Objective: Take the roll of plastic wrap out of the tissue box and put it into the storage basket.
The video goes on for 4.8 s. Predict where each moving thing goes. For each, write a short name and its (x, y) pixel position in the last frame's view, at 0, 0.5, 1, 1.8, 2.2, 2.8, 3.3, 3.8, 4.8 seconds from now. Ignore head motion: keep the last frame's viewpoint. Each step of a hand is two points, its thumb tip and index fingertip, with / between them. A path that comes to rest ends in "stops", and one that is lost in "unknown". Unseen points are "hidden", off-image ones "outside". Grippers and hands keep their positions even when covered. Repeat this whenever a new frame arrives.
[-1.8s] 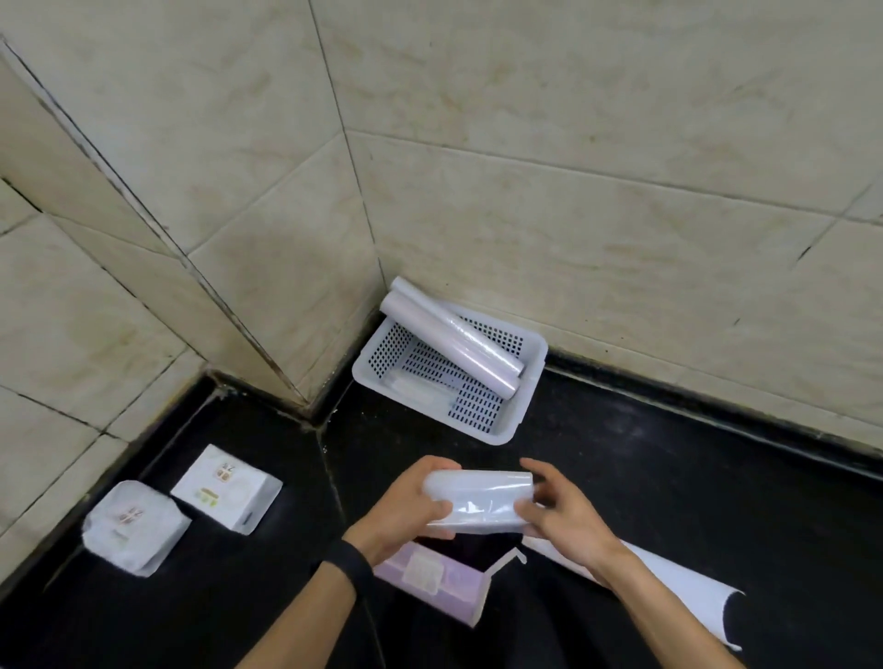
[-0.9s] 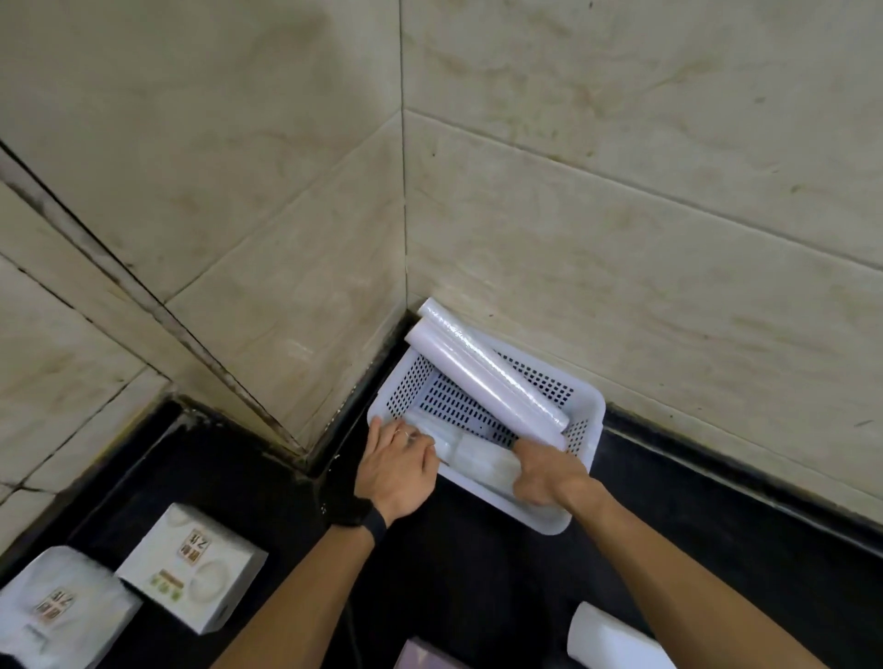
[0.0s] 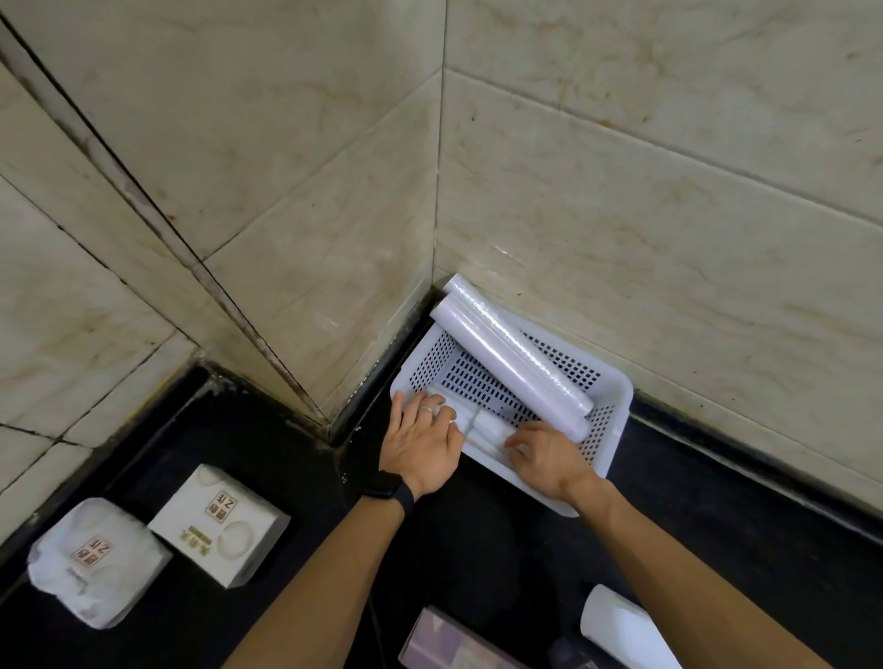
short clear plastic roll: (498, 439) (504, 441) (502, 444) (450, 410) (455, 419) (478, 437) (477, 440) (478, 437) (468, 428)
folded clear plastic bundle: (453, 408) (461, 417) (454, 422) (434, 353) (447, 385) (474, 423) (474, 425) (475, 425) (474, 412)
thin shiny plastic wrap roll: (520, 345) (520, 345) (520, 345) (520, 345) (520, 345) (520, 345) (520, 345) (520, 345) (504, 336)
left hand: (452, 422)/(452, 413) (463, 389)/(475, 383) (444, 397)/(458, 394) (413, 359)/(415, 352) (422, 375)/(434, 374) (456, 410)/(475, 398) (466, 408)/(477, 398) (473, 403)/(477, 393) (449, 311)/(448, 299)
right hand: (511, 448)/(506, 444) (535, 426)/(526, 436) (527, 456)/(527, 448) (469, 422)/(473, 407) (489, 437)/(469, 423) (509, 436)/(514, 421) (507, 443)/(502, 434) (497, 442)/(491, 438) (556, 378)/(554, 361)

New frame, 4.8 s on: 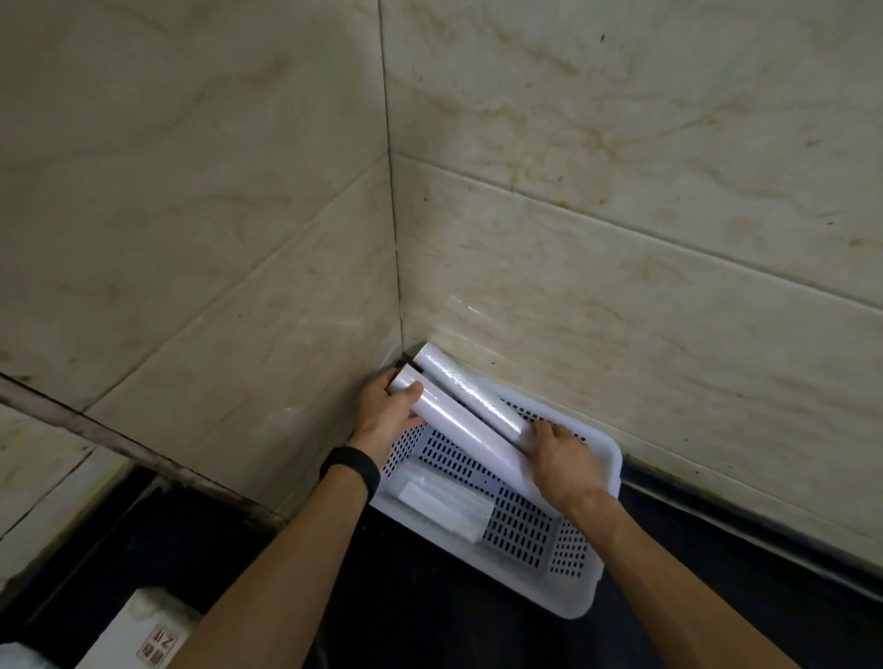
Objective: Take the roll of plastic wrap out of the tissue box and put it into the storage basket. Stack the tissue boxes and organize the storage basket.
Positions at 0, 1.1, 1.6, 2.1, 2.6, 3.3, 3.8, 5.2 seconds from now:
thin shiny plastic wrap roll: (483, 401) (498, 409) (502, 388) stops
white rectangular tissue box: (142, 635) (142, 635) (142, 635) (142, 635) (142, 635) (158, 534) (143, 521) (189, 543)
crumpled white tissue pack: (21, 658) (21, 658) (21, 658) (21, 658) (21, 658) outside (31, 664) (145, 501)
left hand: (419, 387)/(418, 372) (442, 479)/(438, 445) outside outside outside outside outside (154, 575)/(167, 521)
right hand: (540, 449)/(537, 430) (544, 516)/(542, 469) outside outside outside (160, 603)/(177, 534) (137, 595)/(164, 511) outside/(298, 590)

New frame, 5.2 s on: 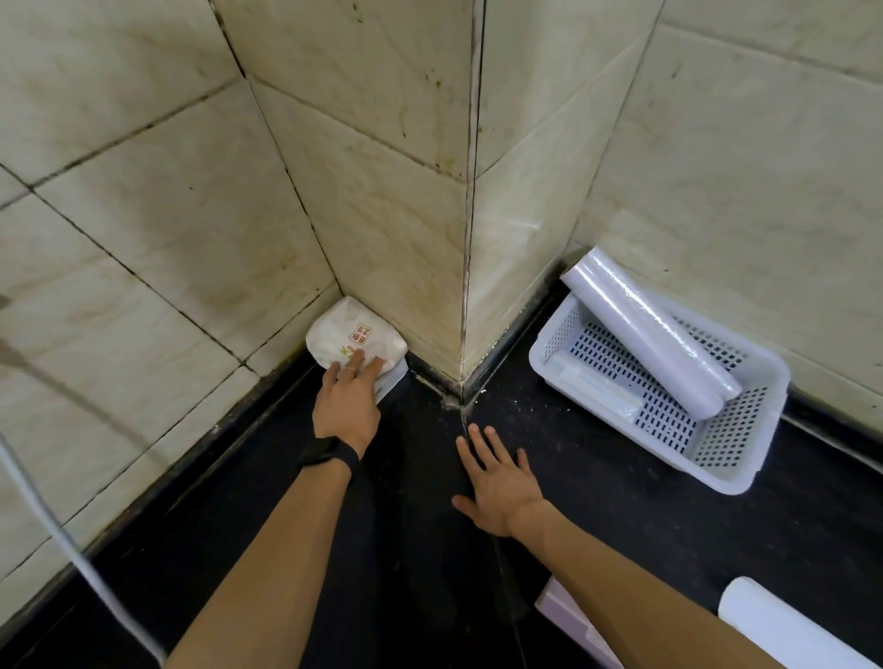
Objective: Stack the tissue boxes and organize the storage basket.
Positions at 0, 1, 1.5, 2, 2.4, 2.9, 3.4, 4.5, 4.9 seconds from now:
thick lilac plastic wrap roll: (642, 343) (642, 343) (642, 343) (626, 351) (626, 357) (648, 315) (650, 312) (659, 315) (669, 329)
thin shiny plastic wrap roll: (665, 323) (665, 323) (662, 316) (642, 319) (681, 309) (636, 343) (641, 333) (647, 342) (653, 359)
left hand: (366, 391)/(374, 356) (501, 459)/(497, 408) (615, 345)/(594, 314) (616, 292)/(572, 255) (597, 271)/(585, 285) (608, 242)/(592, 252) (607, 285)/(608, 273) (600, 313)/(596, 276) (671, 441)/(667, 393)
right hand: (454, 494)/(461, 435) (633, 473)/(641, 426) (729, 391)/(722, 362) (711, 388)/(707, 358) (732, 399)/(725, 368) (724, 409)/(713, 366) (717, 417)/(712, 371) (701, 409)/(730, 364) (787, 509)/(794, 461)

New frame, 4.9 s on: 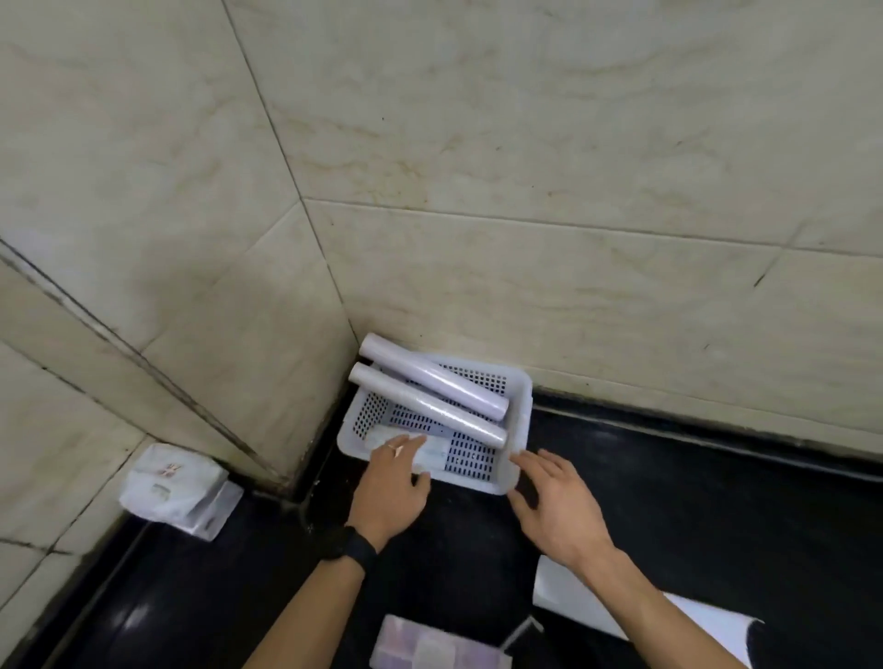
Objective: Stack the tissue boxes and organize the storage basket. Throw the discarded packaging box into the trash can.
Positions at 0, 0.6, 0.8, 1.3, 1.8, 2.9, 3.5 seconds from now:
purple cardboard box: (439, 650) (439, 650) (443, 667) outside outside hidden hidden
long white printed packaging sleeve: (655, 614) (655, 614) (648, 634) outside outside hidden hidden
left hand: (426, 472)/(420, 434) outside/(490, 632) outside/(487, 626) outside/(636, 620) outside unknown
right hand: (511, 492)/(513, 452) outside/(661, 577) outside/(680, 601) outside unknown

